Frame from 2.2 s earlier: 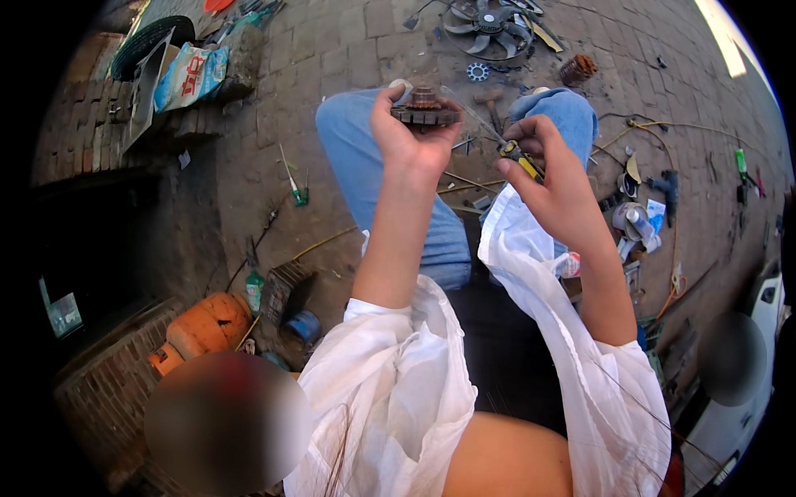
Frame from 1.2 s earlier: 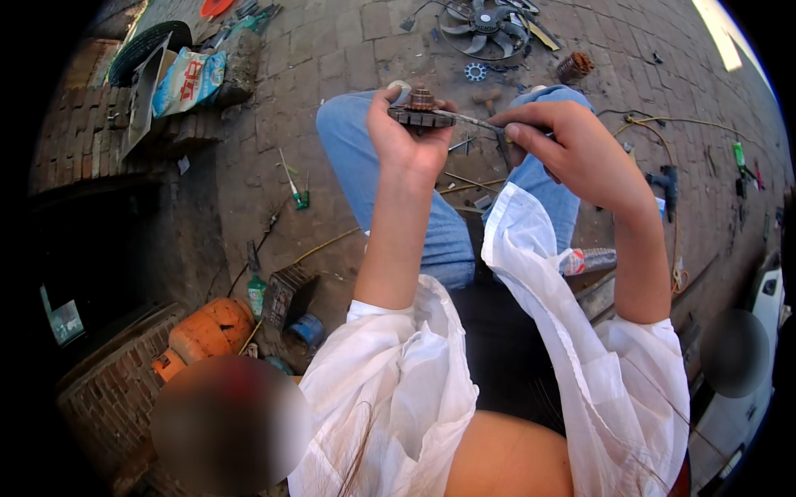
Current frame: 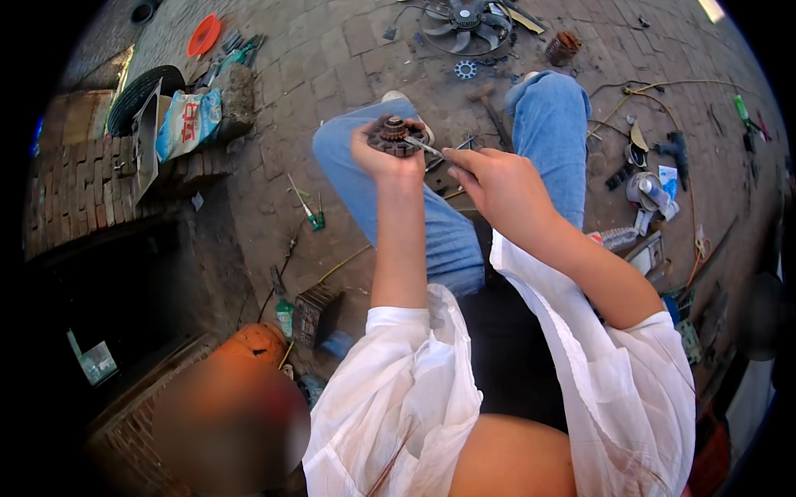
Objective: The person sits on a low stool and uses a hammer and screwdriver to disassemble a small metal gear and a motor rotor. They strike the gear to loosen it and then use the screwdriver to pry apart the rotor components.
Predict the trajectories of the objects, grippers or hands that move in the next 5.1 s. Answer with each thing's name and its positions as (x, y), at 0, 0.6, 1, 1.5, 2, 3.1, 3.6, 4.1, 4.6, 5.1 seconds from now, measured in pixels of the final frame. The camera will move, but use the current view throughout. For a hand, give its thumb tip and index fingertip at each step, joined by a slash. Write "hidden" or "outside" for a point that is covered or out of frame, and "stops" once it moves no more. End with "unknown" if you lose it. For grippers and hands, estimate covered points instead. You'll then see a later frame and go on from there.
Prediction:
motor rotor with copper commutator: (394, 134) (403, 119) (404, 115) (403, 112) (378, 52) (461, 16) (350, 68) (346, 72) (360, 62) (355, 134)
yellow and black screwdriver: (445, 157) (442, 150) (432, 144) (438, 139) (477, 135) hidden (485, 122) stops
green and yellow pliers: hidden hidden hidden hidden hidden (393, 172) (393, 172) (413, 156) (461, 120) (448, 192)
left hand: (369, 121)/(388, 112) (380, 111)/(397, 103) (379, 107)/(394, 102) (379, 99)/(392, 99) (366, 35)/(388, 38) (462, 5)/(467, 11) (335, 66)/(351, 62) (327, 72)/(350, 62) (328, 58)/(353, 33) (327, 126)/(346, 88)
right hand: (458, 174)/(454, 157) (453, 159)/(448, 140) (444, 164)/(438, 140) (446, 147)/(443, 130) (476, 130)/(488, 124) (483, 148)/(486, 154) (419, 217)/(427, 221) (422, 211)/(432, 215) (475, 167)/(474, 157) (482, 259)/(473, 243)

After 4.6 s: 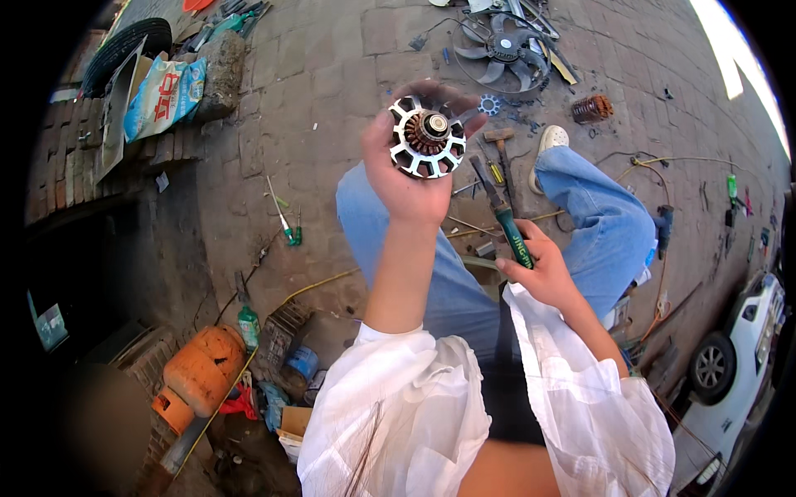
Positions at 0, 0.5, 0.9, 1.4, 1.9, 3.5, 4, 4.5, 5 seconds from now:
motor rotor with copper commutator: (427, 137) (431, 290) (436, 301) (448, 281) (438, 266) (435, 247) (429, 256) (434, 254) (436, 260)
green and yellow pliers: (505, 217) (505, 351) (503, 362) (504, 360) (490, 337) (516, 288) (499, 291) (499, 289) (525, 287)
left hand: (380, 114)/(426, 84) (401, 283)/(433, 224) (420, 300)/(454, 238) (434, 279)/(466, 223) (412, 262)/(448, 204) (416, 229)/(428, 211) (405, 241)/(414, 213) (391, 236)/(437, 219) (398, 231)/(462, 241)
right hand: (503, 268)/(502, 252) (517, 401)/(508, 382) (519, 412)/(489, 385) (507, 405)/(496, 395) (493, 385)/(490, 375) (554, 331)/(559, 312) (539, 333)/(544, 318) (504, 335)/(514, 319) (515, 340)/(512, 323)

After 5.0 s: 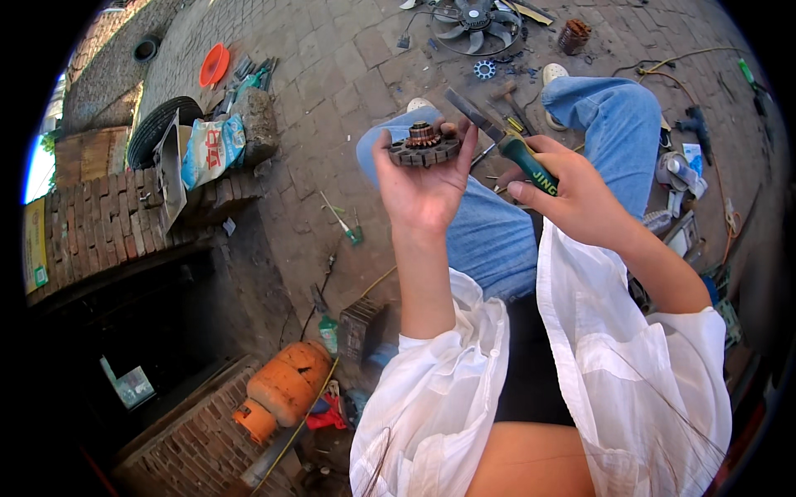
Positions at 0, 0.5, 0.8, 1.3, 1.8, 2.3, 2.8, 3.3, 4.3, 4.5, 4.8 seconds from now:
motor rotor with copper commutator: (423, 145) (427, 143) (431, 138) (435, 92) (437, 71) (457, 97) (449, 101) stops
left hand: (387, 133)/(433, 121) (388, 132)/(429, 126) (394, 127)/(437, 119) (410, 75)/(435, 86) (436, 54)/(439, 72) (423, 73)/(418, 81) (417, 87)/(417, 89) (455, 107)/(448, 90) stops
right hand: (517, 191)/(513, 181) (512, 197)/(509, 188) (511, 188)/(514, 181) (489, 144)/(498, 159) (475, 122)/(488, 114) (456, 106)/(461, 103) (452, 111)/(456, 107) (456, 113)/(460, 107) (521, 123)/(532, 115) (516, 133)/(521, 123) (512, 127)/(517, 118)

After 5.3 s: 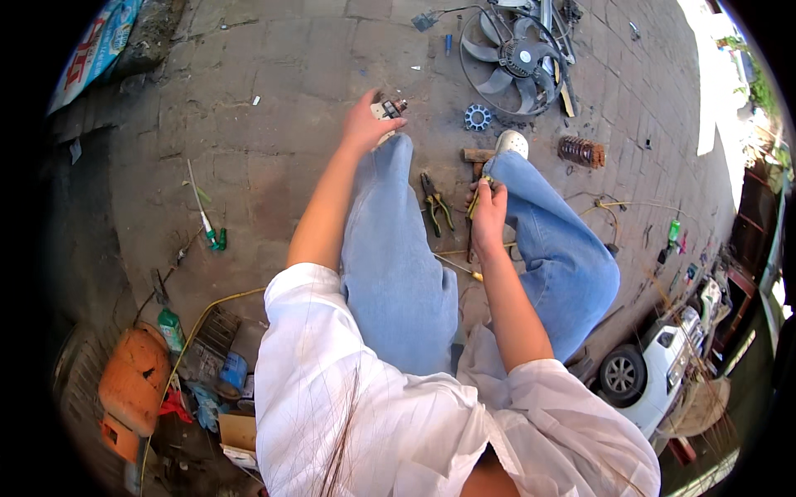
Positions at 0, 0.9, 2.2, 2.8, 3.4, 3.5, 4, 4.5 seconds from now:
motor rotor with copper commutator: (391, 111) (329, 106) (389, 129) (386, 120) (383, 109) stops
yellow and black screwdriver: (481, 189) (609, 161) (432, 86) (454, 93) (443, 108) (442, 108) (446, 102) (448, 100)
left hand: (403, 124)/(377, 94) (348, 119)/(322, 96) (390, 145)/(381, 121) (421, 113)/(419, 102) (428, 123)/(431, 117) stops
right hand: (483, 181)/(481, 183) (612, 156)/(601, 147) (420, 90)/(426, 90) (443, 104)/(438, 102) (434, 128)/(434, 124) (433, 127)/(435, 124) (434, 122)/(441, 119) (433, 120)/(442, 118)

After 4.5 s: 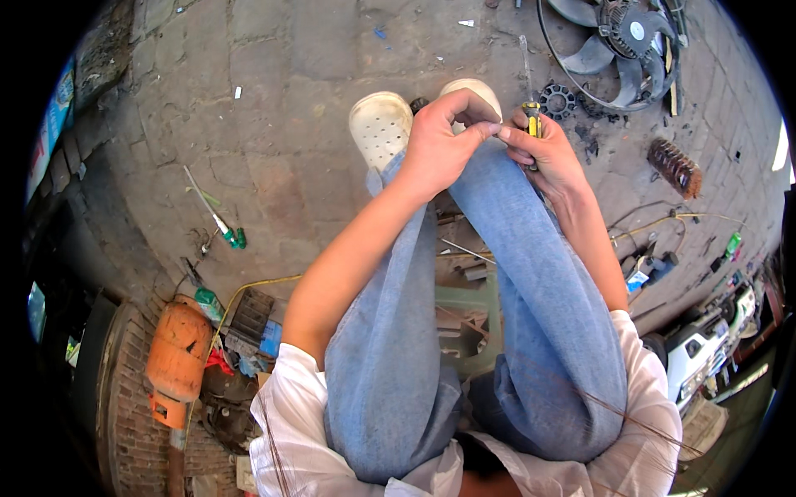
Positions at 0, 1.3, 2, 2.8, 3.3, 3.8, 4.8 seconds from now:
yellow and black screwdriver: (531, 114) (536, 114) (546, 113) (532, 116) (524, 117) (544, 119) (495, 113)
left hand: (493, 127)/(491, 119) (482, 125)/(486, 109) (487, 119)/(491, 97) (482, 136)/(508, 113) (493, 143)/(498, 96) (482, 121)/(483, 90) (465, 119)/(458, 100)
right hand: (501, 130)/(516, 124) (499, 131)/(509, 110) (511, 129)/(522, 122) (505, 138)/(509, 127) (509, 143)/(514, 136) (505, 140)/(517, 126) (484, 136)/(509, 111)

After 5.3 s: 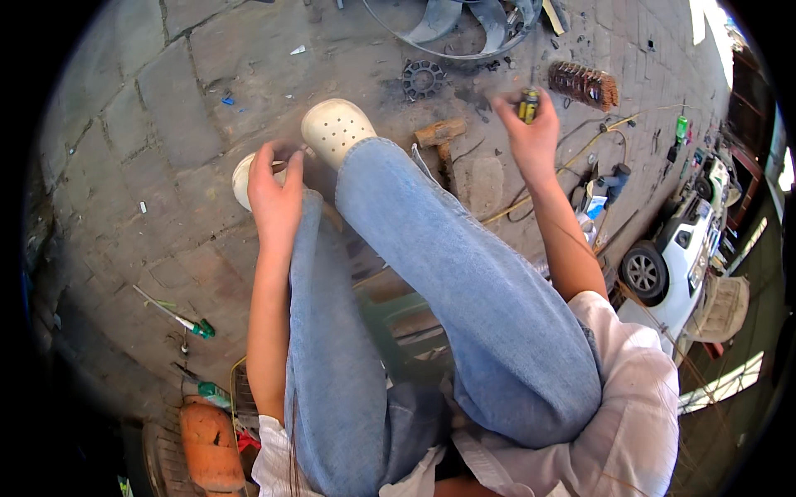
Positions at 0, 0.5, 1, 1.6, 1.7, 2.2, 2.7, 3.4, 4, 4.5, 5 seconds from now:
motor rotor with copper commutator: hidden (300, 158) (294, 158) (319, 159) (318, 157) (304, 143) (299, 140) (297, 145) (289, 151) stops
yellow and black screwdriver: (529, 103) (631, 124) (617, 121) (383, 114) (381, 117) (389, 111) (385, 110) (352, 130) (262, 184) (259, 186) (242, 195)
left hand: (296, 155)/(291, 145) (296, 175)/(296, 164) (293, 178)/(289, 160) (325, 167)/(303, 133) (326, 169)/(305, 135) (318, 166)/(289, 121) (316, 161)/(283, 118) (312, 163)/(283, 121) (267, 184)/(261, 169) (269, 178)/(257, 160) (245, 172)/(257, 160)
right hand: (495, 102)/(512, 98) (616, 115)/(629, 125) (604, 108)/(611, 121) (384, 124)/(388, 102) (381, 130)/(384, 107) (386, 125)/(392, 106) (384, 124)/(385, 104) (361, 142)/(360, 121) (427, 132)/(427, 126) (453, 177)/(464, 170) (459, 173)/(469, 171)

